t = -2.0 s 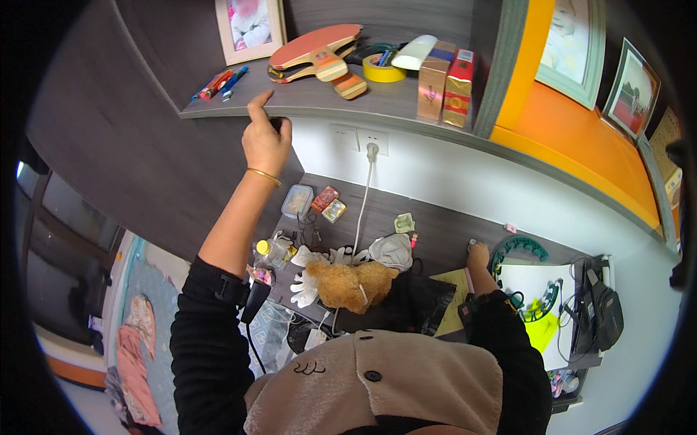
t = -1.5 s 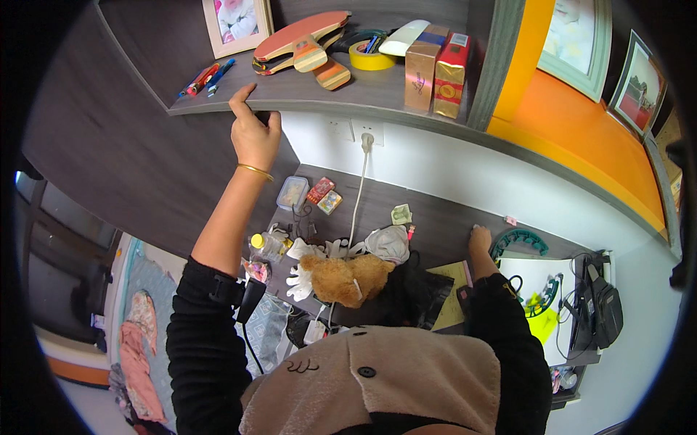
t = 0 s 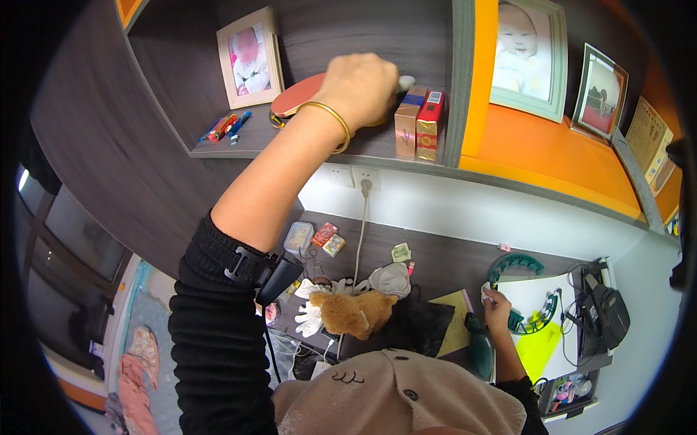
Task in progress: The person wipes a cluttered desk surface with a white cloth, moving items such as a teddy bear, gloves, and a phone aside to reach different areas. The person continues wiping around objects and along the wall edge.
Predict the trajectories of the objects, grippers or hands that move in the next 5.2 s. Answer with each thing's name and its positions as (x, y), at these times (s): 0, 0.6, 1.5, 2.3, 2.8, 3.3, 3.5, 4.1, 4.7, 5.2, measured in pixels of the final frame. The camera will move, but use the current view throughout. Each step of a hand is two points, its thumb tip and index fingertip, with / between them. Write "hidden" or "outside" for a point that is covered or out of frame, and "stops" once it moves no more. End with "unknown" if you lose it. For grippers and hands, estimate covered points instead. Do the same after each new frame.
white remote control: (403, 84) (338, 65) (305, 81) hidden hidden hidden hidden hidden hidden hidden
small white wiping cloth: (486, 291) (471, 285) (460, 283) (467, 290) (446, 272) (414, 265) hidden hidden hidden hidden
whitish fabric pouch: (390, 279) (390, 279) (390, 279) (390, 279) (390, 279) (390, 279) (390, 279) (390, 279) (389, 268) (387, 237)
left hand: (390, 93)/(381, 86) (294, 71)/(298, 83) (265, 92)/(265, 84) unknown
right hand: (488, 300)/(486, 291) (476, 295)/(473, 285) (464, 291)/(461, 281) (469, 297)/(467, 288) (450, 277)/(444, 272) (425, 278)/(413, 269) (424, 272)/(409, 261) (420, 284)/(413, 279) (397, 257)/(403, 253) (387, 217)/(390, 216)

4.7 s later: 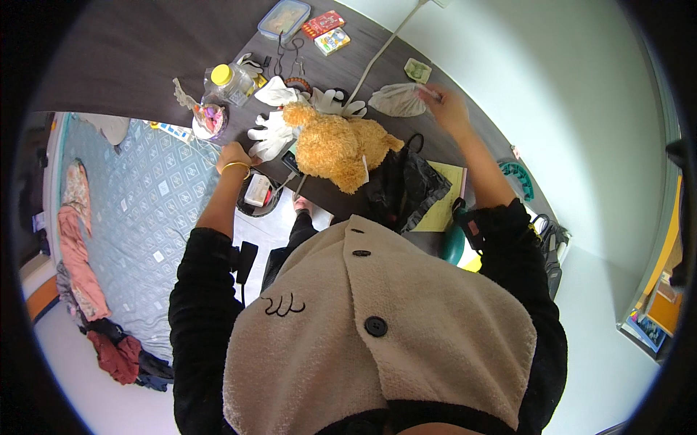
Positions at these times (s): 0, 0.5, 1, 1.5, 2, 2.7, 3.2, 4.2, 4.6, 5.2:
small white wiping cloth: hidden hidden (449, 98) (398, 103) (437, 120) (376, 80) (411, 109) (496, 189) (495, 193) (499, 220)
whitish fabric pouch: (400, 100) (410, 61) (404, 54) stops
white work gloves: (274, 123) (274, 123) (274, 123) (274, 123) (274, 123) (274, 123) (274, 123) (279, 94) (293, 80) (292, 94)
left hand: (259, 164)/(235, 150) (260, 164)/(234, 148) (260, 164)/(234, 148) (260, 164)/(235, 147) (260, 163)/(234, 147) (261, 164)/(233, 148) (262, 163)/(240, 151) (276, 96)/(270, 91) (304, 84)/(299, 81) (329, 100)/(319, 93)
right hand: (420, 94)/(426, 92) (427, 40)/(428, 40) (440, 96)/(445, 94) (403, 108)/(399, 98) (446, 132)/(435, 124) (384, 87)/(372, 81) (425, 119)/(409, 111) (495, 193)/(498, 183) (494, 197)/(497, 187) (497, 227)/(502, 217)

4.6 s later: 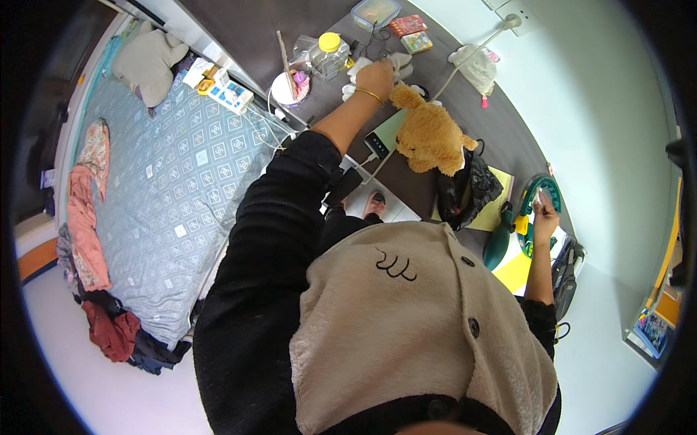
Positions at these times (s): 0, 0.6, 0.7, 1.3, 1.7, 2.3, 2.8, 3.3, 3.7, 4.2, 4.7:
small white wiping cloth: (538, 200) (538, 225) (537, 223) (535, 212) (533, 219) (521, 188) (427, 87) (383, 89) (431, 93) (508, 145) (482, 115)
white work gloves: (383, 69) (375, 82) (380, 76) (392, 50) (379, 57) (363, 57) (367, 64) stops
left hand: (391, 75)/(385, 71) (408, 95)/(398, 86) (403, 83)/(391, 76) (391, 50)/(377, 43) (401, 87)/(407, 74) (381, 80)/(377, 65) (368, 140)/(364, 123) (382, 171)/(366, 132) (376, 164)/(363, 132) (364, 149)/(348, 122) (363, 152)/(340, 138)
right hand: (536, 204)/(540, 195) (535, 231)/(540, 223) (536, 230)/(541, 221) (533, 216)/(538, 208) (531, 222)/(537, 215) (521, 192)/(524, 184) (434, 97)/(427, 86) (396, 97)/(393, 95) (445, 106)/(433, 98) (505, 150)/(502, 140) (484, 126)/(478, 118)

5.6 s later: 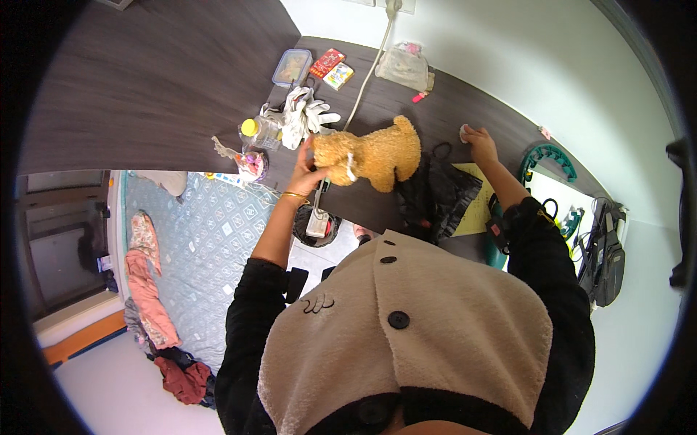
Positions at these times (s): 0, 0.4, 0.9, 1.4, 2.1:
small white wiping cloth: (464, 133) (463, 134) (463, 134) (463, 135) (439, 98)
tan teddy bear: (368, 154) (373, 160) (304, 86) (330, 82) (272, 70)
left hand: (329, 169)/(314, 140) (348, 178)/(340, 144) (297, 122)/(272, 106) (325, 117)/(297, 101) (262, 125)/(237, 120)
right hand: (474, 144)/(462, 134) (474, 145)/(462, 134) (473, 146)/(463, 135) (471, 148)/(459, 137) (446, 110)/(438, 97)

